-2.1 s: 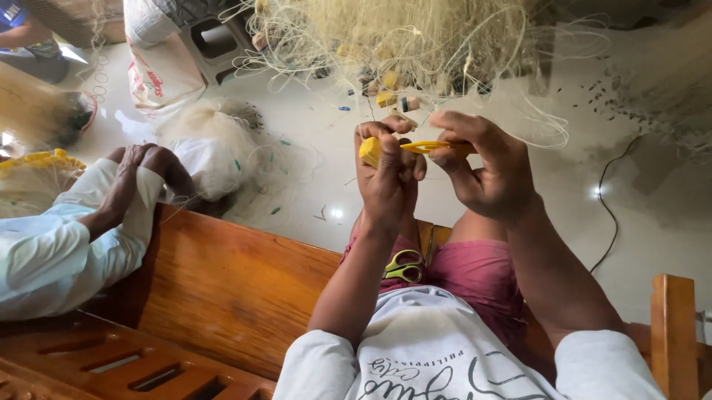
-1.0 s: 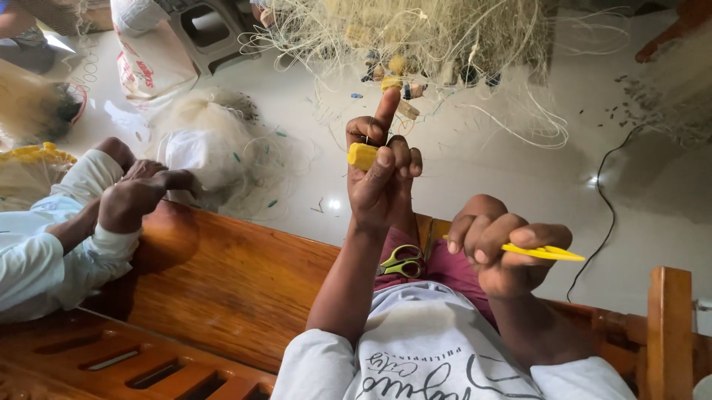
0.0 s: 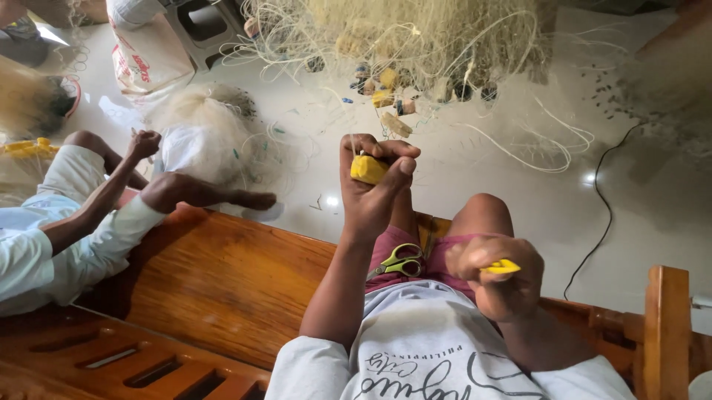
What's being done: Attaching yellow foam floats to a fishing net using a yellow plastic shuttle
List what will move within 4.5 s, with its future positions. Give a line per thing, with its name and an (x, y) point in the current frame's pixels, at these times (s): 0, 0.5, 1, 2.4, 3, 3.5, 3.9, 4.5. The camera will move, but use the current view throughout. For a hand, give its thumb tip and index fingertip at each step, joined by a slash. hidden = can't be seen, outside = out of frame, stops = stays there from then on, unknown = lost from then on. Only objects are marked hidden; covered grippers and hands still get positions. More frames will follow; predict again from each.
yellow foam float: (368, 170) (368, 149) (376, 137) (357, 160) (353, 162) (375, 148) stops
yellow plastic netting shuttle: (500, 268) (487, 213) (465, 105) (487, 161) (467, 123) (555, 185) (477, 237) (502, 91)
left hand: (411, 163)/(373, 153) (405, 134)/(378, 137) (406, 119)/(391, 123) (381, 152)/(374, 142) (370, 160)/(374, 144) (399, 150)/(391, 129) (427, 150)/(391, 129) (402, 135)/(397, 137)
right hand: (485, 277)/(466, 263) (514, 192)/(488, 208) (458, 109)/(457, 82) (485, 165)/(467, 151) (432, 160)/(419, 146) (525, 191)/(531, 176) (468, 250)/(455, 242) (468, 107)/(454, 112)

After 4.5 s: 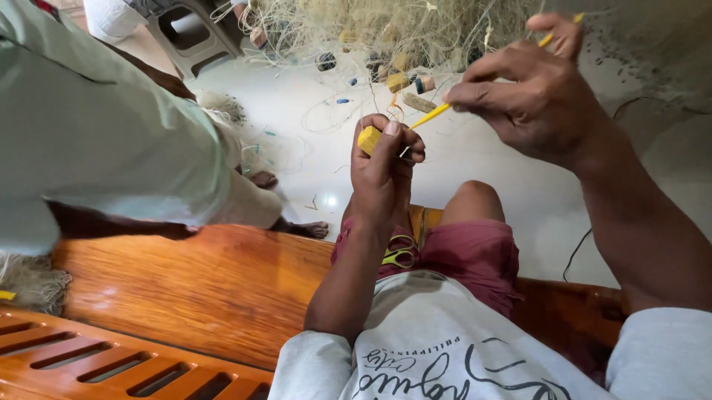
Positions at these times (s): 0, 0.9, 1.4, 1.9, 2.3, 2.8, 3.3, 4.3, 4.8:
yellow foam float: (370, 140) (398, 157) (403, 152) (404, 141) (412, 147) (391, 162) (387, 169) (405, 161) (396, 160)
yellow plastic netting shuttle: (489, 76) (471, 70) (493, 64) (512, 58) (697, 160) (479, 241) (486, 143) (579, 245) (575, 331)
left hand: (394, 127)/(389, 130) (433, 153)/(413, 134) (440, 150)/(419, 130) (435, 150)/(431, 125) (446, 152)/(438, 145) (437, 159)/(406, 153) (400, 180)/(400, 158) (425, 170)/(423, 153) (433, 166)/(415, 152)
right hand: (457, 95)/(443, 100) outside/(454, 40) unknown

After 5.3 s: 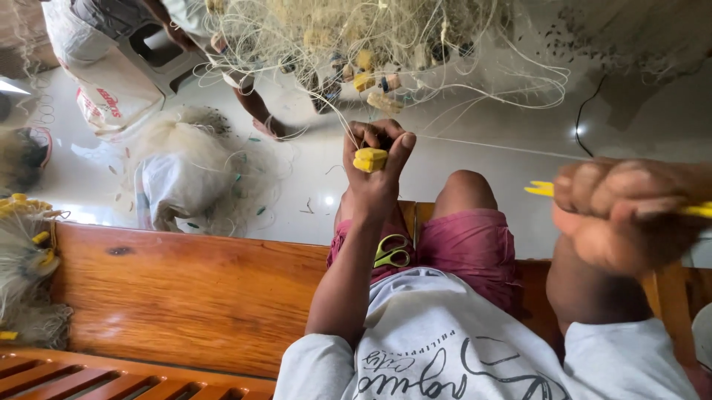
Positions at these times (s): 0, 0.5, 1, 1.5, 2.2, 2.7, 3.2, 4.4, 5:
yellow foam float: (370, 160) (351, 148) (282, 158) (310, 158) (315, 163) (340, 163) (321, 153) (296, 161) (309, 153)
yellow plastic netting shuttle: (629, 201) (635, 167) (583, 170) (438, 114) (413, 120) (411, 114) (631, 123) (390, 247) (400, 131)
left hand: (408, 137)/(376, 147) (386, 141)/(386, 135) (312, 149)/(313, 146) (345, 150)/(337, 139) (349, 154)/(341, 145) (378, 155)/(372, 147) (358, 143)/(341, 142) (333, 158)/(317, 149) (326, 145)/(339, 143)
right hand: (620, 212)/(619, 220) (638, 154)/(633, 156) (551, 164)/(537, 154) (438, 113)/(427, 99) (415, 111)/(412, 111) (394, 119)/(408, 82) (563, 115)/(558, 109) (384, 266)/(360, 245) (400, 130)/(397, 125)

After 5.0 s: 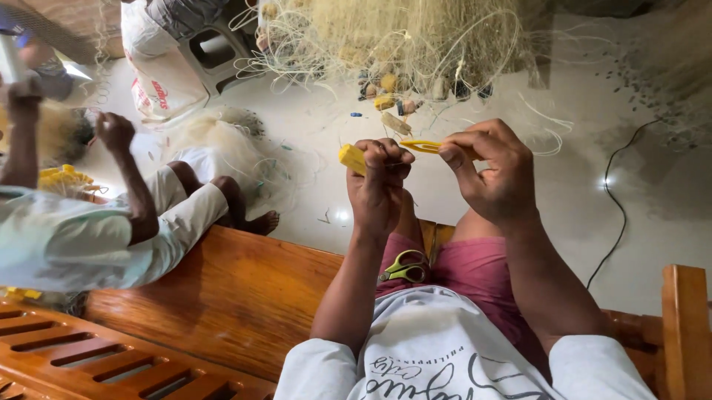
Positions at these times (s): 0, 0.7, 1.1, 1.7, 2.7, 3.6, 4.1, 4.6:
yellow foam float: (353, 159) (360, 153) (376, 161) (372, 175) (367, 185) (384, 177) (369, 146) (384, 133)
yellow plastic netting shuttle: (443, 149) (456, 147) (500, 177) (496, 237) (432, 294) (456, 297) (500, 129) (476, 109)
left hand: (370, 153)/(382, 154) (373, 149)/(392, 151) (407, 152)/(402, 152) (409, 164)/(390, 166) (407, 174)/(387, 175) (436, 174)/(396, 171) (401, 136)/(390, 148) (418, 125)/(411, 136)
right hand: (443, 148)/(440, 143) (454, 140)/(454, 140) (486, 166)/(499, 147) (483, 244)/(482, 234) (421, 291)/(404, 277) (440, 298)/(422, 284) (504, 128)/(502, 98) (471, 113)/(476, 88)

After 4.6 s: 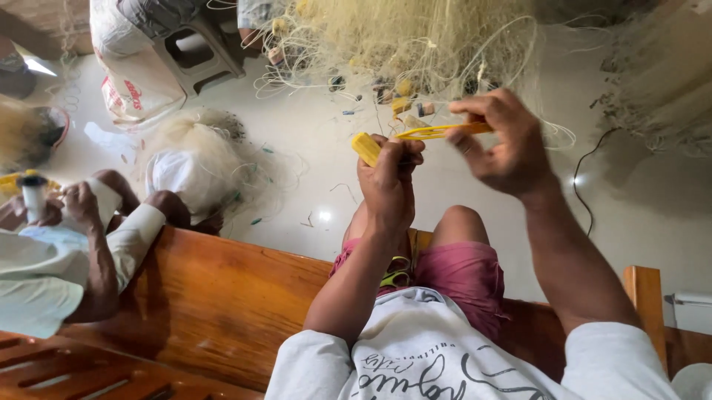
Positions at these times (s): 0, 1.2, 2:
yellow foam float: (366, 149) (374, 162) (359, 165)
yellow plastic netting shuttle: (454, 130) (467, 249) (473, 171)
left hand: (399, 141)/(392, 152) (414, 149)/(390, 162) (383, 146)/(379, 162)
right hand: (449, 133)/(454, 110) (451, 254)/(446, 249) (476, 180)/(466, 146)

